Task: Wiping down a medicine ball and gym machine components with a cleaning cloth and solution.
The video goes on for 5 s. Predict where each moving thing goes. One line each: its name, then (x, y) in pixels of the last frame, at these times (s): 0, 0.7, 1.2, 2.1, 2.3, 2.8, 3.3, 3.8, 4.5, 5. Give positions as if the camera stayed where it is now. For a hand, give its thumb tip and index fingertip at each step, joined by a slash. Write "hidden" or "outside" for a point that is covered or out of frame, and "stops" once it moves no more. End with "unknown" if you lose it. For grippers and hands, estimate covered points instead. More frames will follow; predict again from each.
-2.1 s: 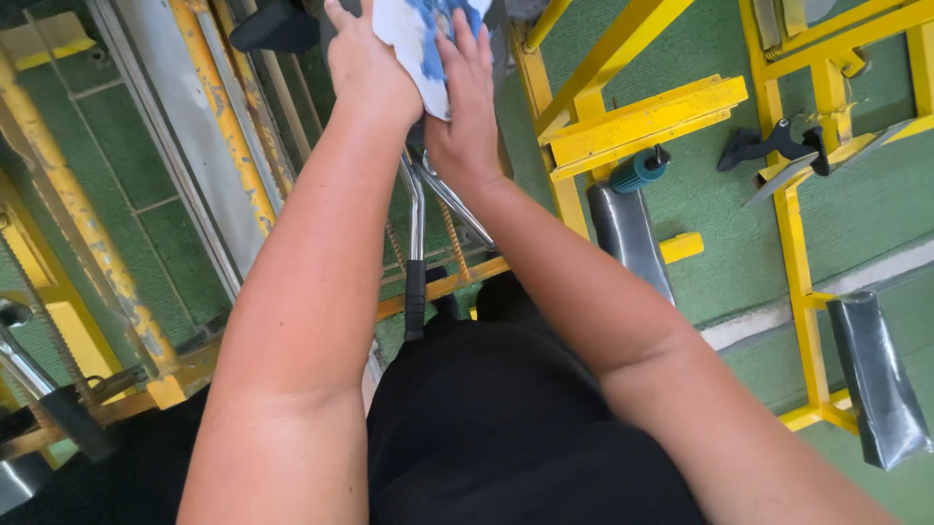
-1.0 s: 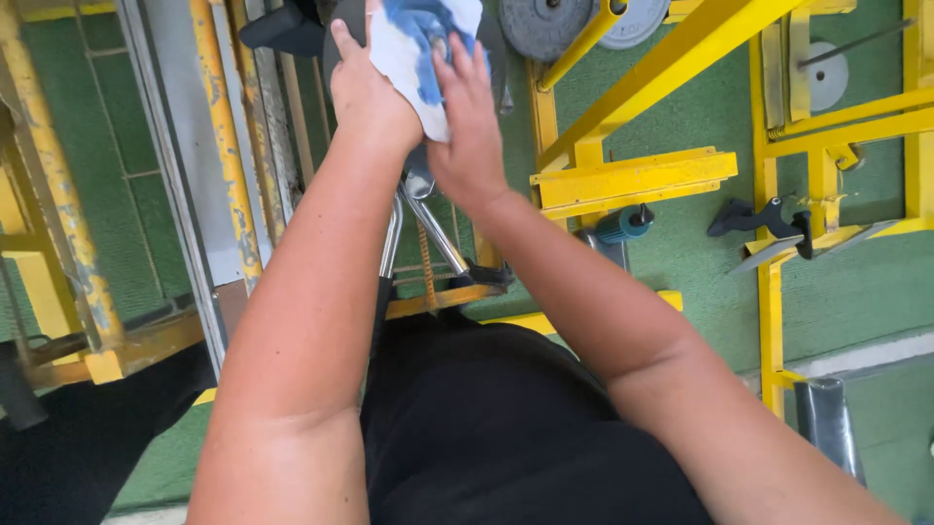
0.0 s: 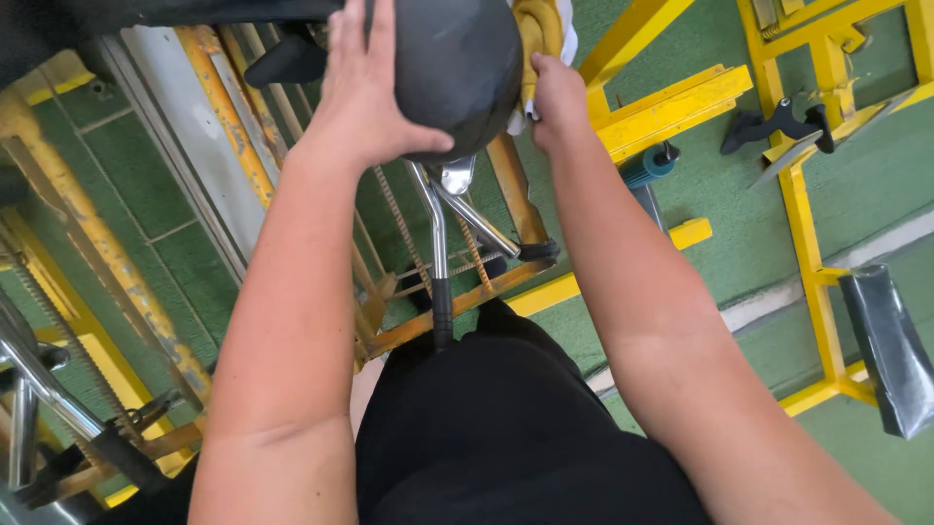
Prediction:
black medicine ball: (435, 73) (430, 62) (427, 58) (433, 48) (444, 51) (439, 51) (467, 41) (462, 41) (460, 41) (456, 50)
blue, white and yellow cleaning cloth: (541, 52) (445, 29) (516, 16) (527, 7) (547, 55) (533, 35) (523, 29) (530, 77) (524, 56) (559, 64)
left hand: (441, 146)/outside (432, 72)/(413, 3) (460, 96)/outside (482, 118)/outside (485, 123)/outside (436, 144)/outside (500, 107)/(477, 11) (464, 88)/(472, 4) (458, 91)/(464, 4) (442, 63)/outside
right hand: (537, 50)/(521, 52) (480, 64)/(496, 17) (505, 35)/(509, 12) (505, 42)/(522, 7) (549, 49)/(535, 60) (528, 51)/(529, 37) (504, 71)/(510, 25) (481, 119)/(491, 73) (478, 113)/(486, 68) (580, 40)/(580, 14)

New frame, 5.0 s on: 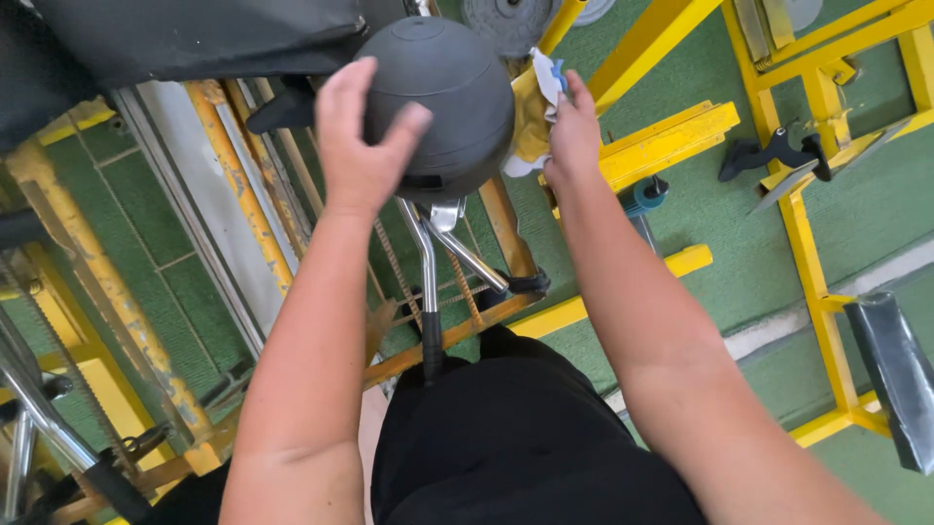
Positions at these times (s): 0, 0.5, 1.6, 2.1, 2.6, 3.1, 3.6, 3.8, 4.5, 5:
black medicine ball: (430, 108) (426, 95) (440, 94) (450, 93) (455, 94) (450, 93) (448, 97) (453, 102) (435, 104) (439, 100)
blue, white and yellow cleaning cloth: (537, 111) (511, 74) (532, 73) (496, 47) (493, 102) (506, 53) (510, 29) (550, 71) (513, 54) (467, 59)
left hand: (417, 120)/(369, 64) (353, 81)/(339, 80) (455, 183)/(446, 50) (481, 172)/(418, 45) (441, 155)/(411, 46) (474, 168)/(405, 44) (472, 169)/(398, 59) (388, 119)/(344, 94) (454, 152)/(357, 80) (460, 165)/(374, 64)
right hand: (555, 89)/(555, 65) (520, 75)/(526, 55) (527, 91)/(527, 75) (507, 56)/(511, 21) (467, 162)/(481, 114) (504, 79)/(516, 40) (531, 39)/(523, 23) (564, 64)/(540, 60) (519, 68)/(515, 47) (480, 109)/(480, 65)

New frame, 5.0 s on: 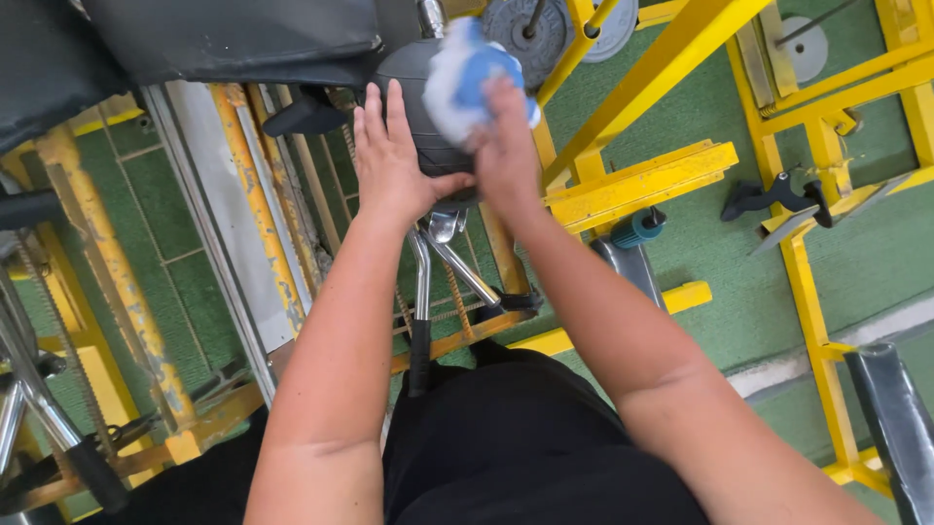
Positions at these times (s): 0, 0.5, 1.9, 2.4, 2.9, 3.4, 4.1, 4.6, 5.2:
black medicine ball: (447, 120) (444, 123) (479, 126) (477, 129) (476, 126) (481, 131) (479, 125) (473, 129) (471, 129)
blue, white and yellow cleaning cloth: (476, 85) (458, 108) (498, 119) (520, 119) (494, 127) (522, 129) (508, 138) (554, 119) (548, 112)
left hand: (462, 182)/(390, 82) (447, 173)/(388, 90) (479, 178)/(415, 103) (494, 200)/(435, 95) (456, 170)/(436, 109) (498, 200)/(437, 98) (464, 179)/(434, 95) (486, 198)/(419, 94) (487, 188)/(402, 96)
right hand: (485, 131)/(488, 91) (442, 171)/(426, 130) (463, 141)/(509, 76) (522, 126)/(538, 87) (465, 155)/(524, 82) (519, 144)/(535, 99) (479, 166)/(552, 105) (552, 120)/(538, 106) (564, 92)/(547, 94)

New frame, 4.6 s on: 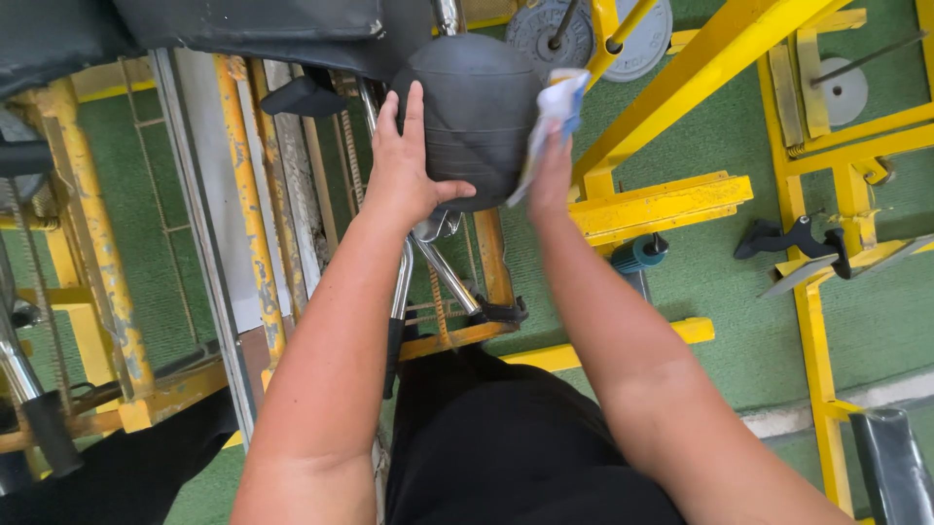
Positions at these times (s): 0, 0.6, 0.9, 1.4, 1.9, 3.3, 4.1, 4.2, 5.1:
blue, white and yellow cleaning cloth: (555, 124) (549, 116) (525, 105) (531, 83) (479, 123) (539, 80) (484, 92) (491, 88) (524, 90)
left hand: (471, 196)/(408, 80) (472, 186)/(393, 80) (482, 200)/(443, 66) (470, 197)/(419, 67) (457, 175)/(449, 87) (465, 202)/(411, 75) (467, 199)/(411, 74) (467, 199)/(410, 74) (486, 191)/(453, 55)
right hand: (551, 125)/(541, 109) (565, 96)/(551, 98) (530, 104)/(545, 81) (526, 81)/(534, 73) (453, 149)/(498, 84) (542, 63)/(533, 74) (484, 83)/(513, 55) (491, 80)/(515, 58) (524, 82)/(538, 73)

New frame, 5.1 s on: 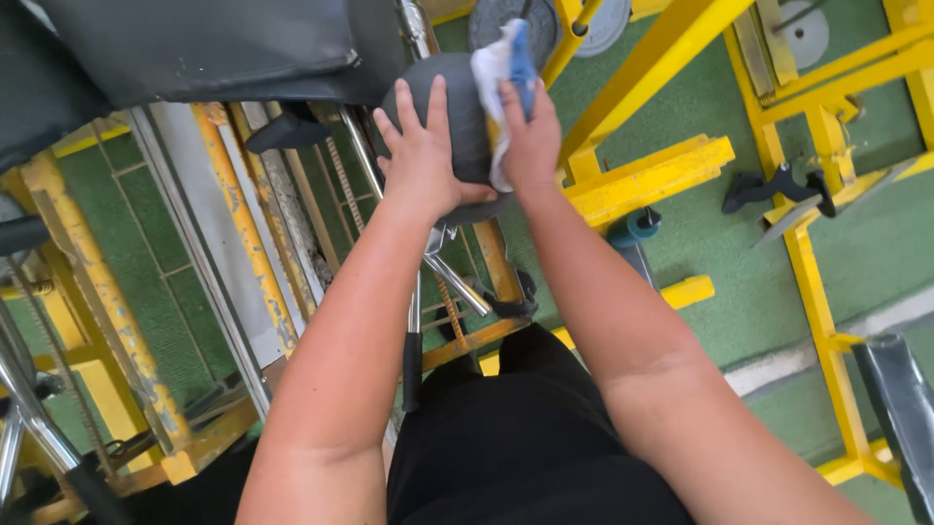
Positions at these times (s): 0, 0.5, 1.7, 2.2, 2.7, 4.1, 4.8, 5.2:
black medicine ball: (450, 136) (449, 136) (449, 134) (442, 135) (439, 139) (430, 136) (427, 116) (430, 138)
blue, white and yellow cleaning cloth: (505, 93) (530, 103) (521, 97) (455, 119) (516, 85) (493, 94) (526, 75) (490, 105)
left hand: (484, 200)/(433, 74) (472, 187)/(402, 79) (488, 143)/(435, 57) (447, 156)/(410, 80) (466, 186)/(386, 73) (428, 125)/(381, 77) (360, 110)/(332, 84) (378, 121)/(352, 107)
right hand: (505, 87)/(516, 74) (514, 67)/(471, 81) (542, 75)/(521, 77) (443, 113)/(449, 67) (512, 67)/(521, 48) (494, 88)/(491, 69) (527, 71)/(502, 67) (505, 79)/(495, 66)

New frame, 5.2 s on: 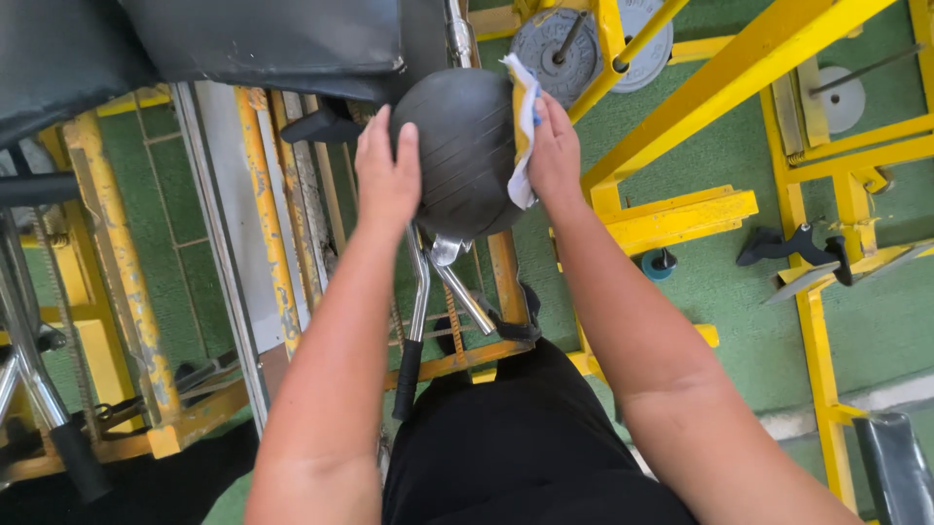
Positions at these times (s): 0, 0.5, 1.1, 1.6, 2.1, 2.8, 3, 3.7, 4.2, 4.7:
blue, white and yellow cleaning cloth: (522, 128) (470, 142) (552, 100) (483, 132) (488, 121) (512, 106) (536, 122) (512, 145) (553, 123) (502, 128)
left hand: (412, 129)/(388, 112) (442, 130)/(420, 91) (428, 125)/(419, 96) (437, 129)/(424, 95) (431, 127)/(421, 96) (419, 124)/(409, 96) (422, 125)/(395, 103) (388, 133)/(381, 126) (461, 128)/(441, 103) (442, 130)/(427, 105)
right hand: (542, 105)/(533, 92) (460, 155)/(459, 116) (549, 96)/(545, 80) (473, 120)/(501, 80) (494, 109)/(514, 76) (523, 83)/(506, 77) (529, 91)/(500, 100) (525, 132)/(538, 102) (563, 118)/(559, 91) (506, 119)/(523, 91)

